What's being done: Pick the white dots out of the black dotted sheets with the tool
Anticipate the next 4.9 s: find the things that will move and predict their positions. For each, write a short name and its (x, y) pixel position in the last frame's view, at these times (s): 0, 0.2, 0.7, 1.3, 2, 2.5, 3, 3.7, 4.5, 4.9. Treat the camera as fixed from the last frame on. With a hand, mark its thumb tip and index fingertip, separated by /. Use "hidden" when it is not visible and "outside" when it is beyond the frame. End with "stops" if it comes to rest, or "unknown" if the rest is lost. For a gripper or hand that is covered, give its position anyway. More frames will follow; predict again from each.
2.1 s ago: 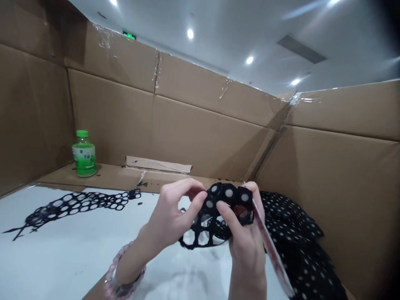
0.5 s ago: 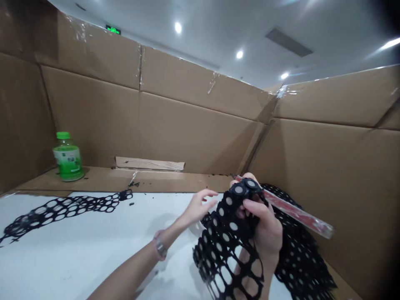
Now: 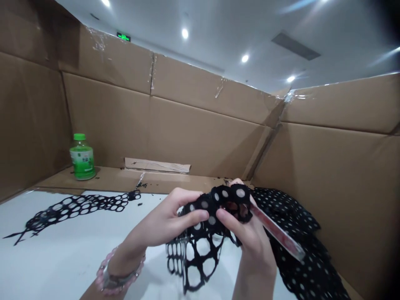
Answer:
black perforated sheet with white dots: (209, 223) (196, 232) (215, 215) (211, 218) (213, 221) (200, 227) (210, 226) (204, 238) (186, 199) (183, 201)
red and clear pointed tool: (275, 230) (275, 231) (276, 221) (276, 222) (275, 239) (264, 229) (268, 219) (285, 227) (273, 194) (225, 186)
left hand: (208, 213)/(211, 219) (204, 212)/(204, 216) (208, 199)/(209, 193) (202, 197)/(197, 206) (205, 205)/(209, 203) (208, 205)/(215, 196) (209, 206)/(221, 197) (204, 205)/(196, 217) (180, 171)/(179, 174) (176, 168)/(171, 174)
right hand: (223, 205)/(229, 203) (214, 207)/(221, 200) (220, 195)/(220, 189) (216, 205)/(224, 192) (213, 200)/(230, 196) (213, 208)/(228, 199) (218, 207)/(223, 198) (282, 195)/(257, 181) (265, 180)/(260, 178) (215, 182)/(210, 183)

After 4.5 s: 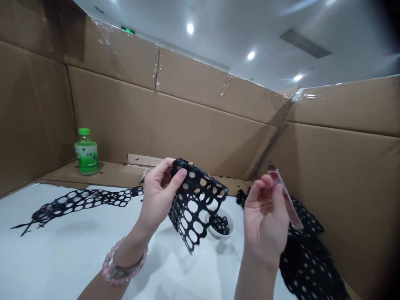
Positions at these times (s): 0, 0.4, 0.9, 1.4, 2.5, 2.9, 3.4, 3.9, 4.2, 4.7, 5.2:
black perforated sheet with white dots: (194, 198) (191, 200) (194, 202) (196, 207) (200, 209) (207, 207) (199, 213) (206, 215) (223, 262) outside (231, 279)
red and clear pointed tool: (285, 197) (235, 186) (251, 194) (263, 204) (257, 239) (287, 205) (252, 205) (263, 227) (273, 272) outside (278, 261)
left hand: (188, 169)/(186, 173) (184, 166)/(179, 172) (193, 174)/(189, 174) (197, 179)/(193, 180) (201, 184)/(200, 185) (203, 178)/(200, 178) (196, 171)/(194, 169) (202, 183)/(195, 169) (228, 212)/(228, 216) (226, 209)/(224, 204) (223, 217)/(219, 230)
right hand: (277, 181)/(271, 179) (224, 182)/(218, 182) (227, 183)/(223, 185) (230, 189)/(223, 191) (219, 196)/(221, 194) (267, 186)/(246, 184) (227, 180)/(231, 190) (221, 188)/(239, 201) (228, 218)/(256, 239) (267, 282)/(286, 293) (243, 241)/(250, 240)

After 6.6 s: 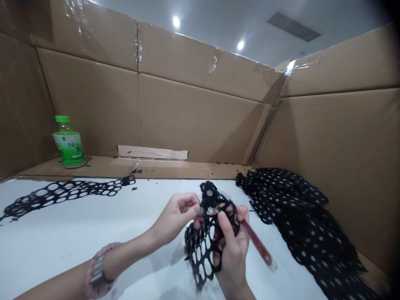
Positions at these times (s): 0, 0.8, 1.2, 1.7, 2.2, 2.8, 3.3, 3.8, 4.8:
black perforated sheet with white dots: (208, 229) (243, 232) (203, 186) (160, 163) (180, 156) (150, 164) (137, 177) (179, 179) (210, 178)
red and clear pointed tool: (256, 242) (305, 224) (286, 160) (251, 145) (250, 174) (245, 162) (246, 146) (262, 215) (296, 138)
left hand: (204, 203)/(196, 212) (215, 166)/(218, 186) (209, 156)/(221, 156) (165, 132)/(159, 126) (176, 142)/(172, 131) (151, 138)/(163, 153) (157, 141)/(161, 150) (179, 147)/(184, 156) (202, 144)/(210, 170)
right hand: (225, 211)/(237, 219) (259, 200)/(269, 206) (225, 150)/(247, 157) (178, 130)/(207, 145) (187, 137)/(209, 148) (170, 150)/(208, 151) (165, 149)/(175, 133) (187, 154)/(198, 152) (226, 137)/(232, 136)

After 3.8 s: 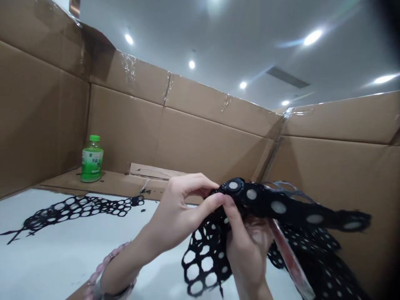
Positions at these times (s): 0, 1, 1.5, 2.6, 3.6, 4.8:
black perforated sheet with white dots: (220, 218) (240, 218) (222, 211) (252, 202) (257, 204) (279, 222)
red and clear pointed tool: (290, 258) (306, 198) (302, 215) (292, 240) (312, 249) (354, 208)
left hand: (225, 195)/(225, 200) (225, 182)/(229, 205) (226, 198)/(224, 204) (227, 194)/(231, 196) (233, 202)/(224, 196) unknown
right hand: (224, 198)/(230, 195) (251, 185)/(255, 184) (239, 196)/(244, 186) (232, 193)/(241, 189) (235, 193)/(242, 191) (281, 195)/(288, 189)

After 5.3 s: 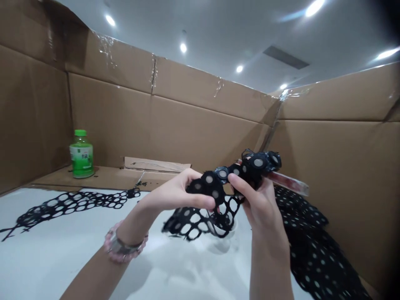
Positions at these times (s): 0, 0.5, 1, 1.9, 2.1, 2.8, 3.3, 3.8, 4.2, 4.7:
black perforated sheet with white dots: (220, 193) (210, 191) (215, 186) (202, 192) (203, 195) (203, 185) (176, 180) (191, 169) (199, 175) (199, 184)
red and clear pointed tool: (287, 182) (273, 192) (282, 187) (276, 183) (281, 194) (279, 195) (284, 190) (241, 182) (250, 187) (251, 192)
left hand: (216, 196)/(216, 207) (209, 195)/(200, 205) (210, 186)/(204, 184) (205, 175)/(194, 189) (205, 178)/(197, 191) (199, 167)/(191, 181) (174, 145)/(181, 147) (179, 146)/(184, 148) (195, 159)/(200, 157) (198, 164)/(204, 163)
right hand: (229, 174)/(235, 177) (210, 189)/(226, 187) (213, 178)/(226, 181) (214, 178)/(224, 164) (211, 193)/(225, 175) (231, 173)/(225, 169) (256, 171)/(251, 195) (255, 157)/(230, 177) (277, 171)/(231, 171) (222, 172)/(224, 176)

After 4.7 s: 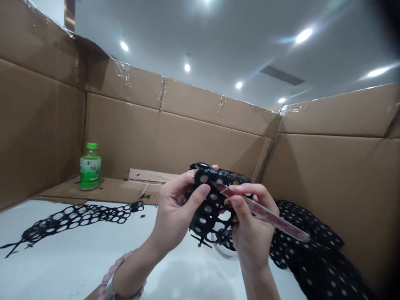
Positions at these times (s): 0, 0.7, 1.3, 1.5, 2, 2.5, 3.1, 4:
black perforated sheet with white dots: (211, 203) (208, 215) (204, 207) (208, 217) (207, 225) (207, 224) (201, 212) (202, 230)
red and clear pointed tool: (262, 212) (268, 227) (274, 213) (279, 216) (282, 228) (286, 243) (299, 223) (254, 222)
left hand: (211, 183)/(216, 182) (206, 184)/(207, 198) (202, 176)/(201, 186) (206, 178)/(204, 187) (208, 183)/(203, 193) (207, 183)/(203, 193) (202, 178)/(196, 187) (207, 187)/(197, 188)
right hand: (233, 191)/(235, 195) (228, 195)/(237, 210) (239, 187)/(243, 200) (241, 187)/(245, 199) (235, 194)/(241, 209) (228, 198)/(234, 212) (274, 193)/(242, 196) (212, 196)/(235, 200)

